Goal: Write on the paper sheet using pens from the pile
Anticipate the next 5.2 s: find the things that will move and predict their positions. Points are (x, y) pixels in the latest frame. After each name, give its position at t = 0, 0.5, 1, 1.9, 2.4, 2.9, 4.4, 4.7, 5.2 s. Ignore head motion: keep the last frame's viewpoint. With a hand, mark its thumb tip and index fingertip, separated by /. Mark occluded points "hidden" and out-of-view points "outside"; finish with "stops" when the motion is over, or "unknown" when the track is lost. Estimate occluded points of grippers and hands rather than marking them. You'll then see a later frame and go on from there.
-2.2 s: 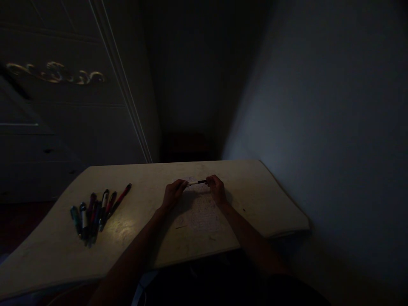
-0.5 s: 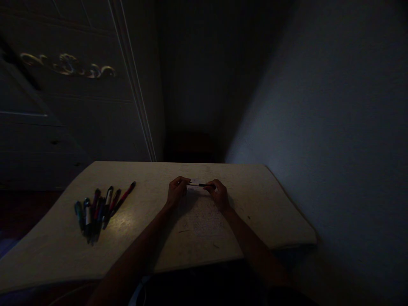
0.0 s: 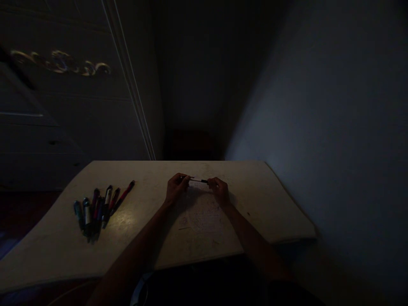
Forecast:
white pen barrel: (195, 179) (194, 182) (195, 179) (193, 183) (192, 188) (186, 191) (184, 198) stops
black pen grip section: (206, 181) (204, 182) (206, 180) (205, 182) (205, 185) (203, 186) (202, 188) stops
left hand: (190, 176)/(188, 180) (190, 176)/(190, 179) (190, 176)/(186, 178) (189, 180)/(186, 181) (187, 181)/(185, 184) (181, 181)/(180, 195) (181, 199)/(183, 194) (184, 198)/(185, 196) (178, 192)/(180, 193)
right hand: (209, 179)/(208, 186) (205, 183)/(206, 182) (208, 180)/(208, 182) (207, 181)/(206, 183) (206, 184)/(205, 186) (204, 187)/(204, 185) stops

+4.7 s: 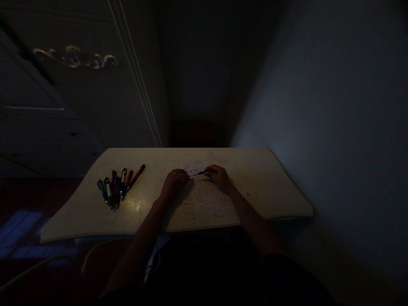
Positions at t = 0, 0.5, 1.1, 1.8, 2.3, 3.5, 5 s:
black pen grip section: (204, 172) (205, 171) (208, 172) (208, 170) (208, 168) (199, 174) (196, 173)
left hand: (189, 179)/(189, 177) (183, 174)/(185, 174) (181, 173)/(183, 175) (177, 170)/(180, 171) unknown

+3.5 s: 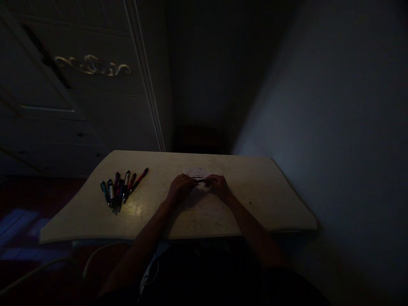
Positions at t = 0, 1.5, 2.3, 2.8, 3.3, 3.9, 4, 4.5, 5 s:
black pen grip section: (201, 180) (199, 179) (199, 177) (197, 178) (195, 178) (195, 176) (194, 176) (194, 175) (189, 173)
left hand: (197, 184)/(196, 182) (194, 181)/(195, 183) (196, 181)/(196, 179) (194, 180)/(195, 180) (191, 177)/(190, 186) (191, 177)/(193, 177) (191, 176)/(193, 177) (191, 176)/(193, 173) (186, 175)/(189, 174)
right hand: (205, 178)/(204, 183) (204, 175)/(205, 185) (205, 172)/(206, 181) (203, 173)/(205, 182) (197, 178)/(196, 181) (201, 174)/(199, 182) (200, 175)/(199, 181) (200, 176)/(197, 176) (211, 173)/(206, 171)

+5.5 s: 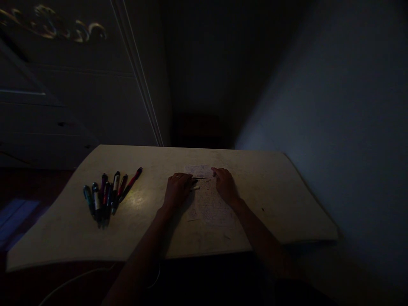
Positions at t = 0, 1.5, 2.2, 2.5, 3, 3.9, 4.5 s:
left hand: (193, 180)/(194, 178) (180, 174)/(182, 173) (180, 174)/(183, 174) (181, 173)/(184, 173) (184, 174)/(186, 174) (195, 182)/(192, 179) (194, 181)/(192, 181)
right hand: (218, 177)/(209, 169) (225, 173)/(220, 170) (225, 176)/(220, 172) (221, 179)/(216, 174) (216, 181)/(212, 178) (211, 181)/(209, 180) (210, 183)/(203, 174)

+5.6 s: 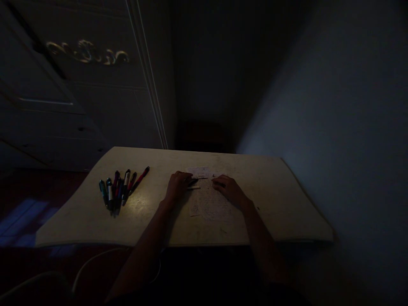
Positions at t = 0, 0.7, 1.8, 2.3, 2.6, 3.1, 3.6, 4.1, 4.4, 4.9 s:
thin pen ink refill: (200, 178) (200, 175) (204, 178) (204, 177) (204, 178) (204, 177) (203, 180) (203, 181) (204, 181) (209, 173)
left hand: (191, 177)/(193, 176) (189, 175)/(193, 175) (191, 178)/(196, 178) (190, 177)/(195, 177) (190, 178)/(195, 178) (190, 177)/(194, 177) (193, 180)/(197, 180) (196, 180)/(201, 180) (197, 180)/(199, 176) (194, 179)/(193, 178)
right hand: (214, 185)/(210, 181) (213, 178)/(212, 179) (212, 179)/(210, 174) (214, 178)/(211, 173) (214, 179)/(211, 173) (214, 178)/(212, 173) (209, 181)/(208, 176) (208, 182)/(207, 178) (207, 182)/(204, 179) (215, 176)/(210, 175)

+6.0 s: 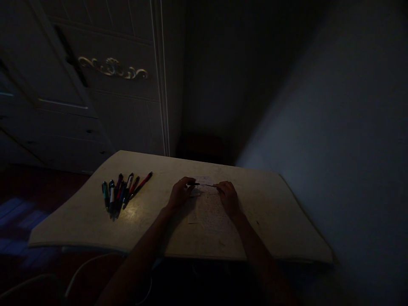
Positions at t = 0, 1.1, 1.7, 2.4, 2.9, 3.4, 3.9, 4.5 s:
black pen grip section: (194, 184) (199, 189) (201, 185) (211, 185) (218, 180) (219, 182) (218, 182) (208, 188)
left hand: (193, 186)/(195, 181) (200, 191)/(203, 190) (200, 186)/(200, 185) (198, 183)/(198, 182) (195, 183)/(195, 183) (195, 184)/(196, 183) (196, 185)/(197, 183) (199, 188)/(200, 186)
right hand: (218, 187)/(212, 186) (213, 191)/(208, 185) (224, 185)/(227, 175) (215, 188)/(214, 184) (222, 183)/(222, 180) (223, 183)/(223, 180) (222, 183)/(222, 181) (212, 191)/(212, 187)

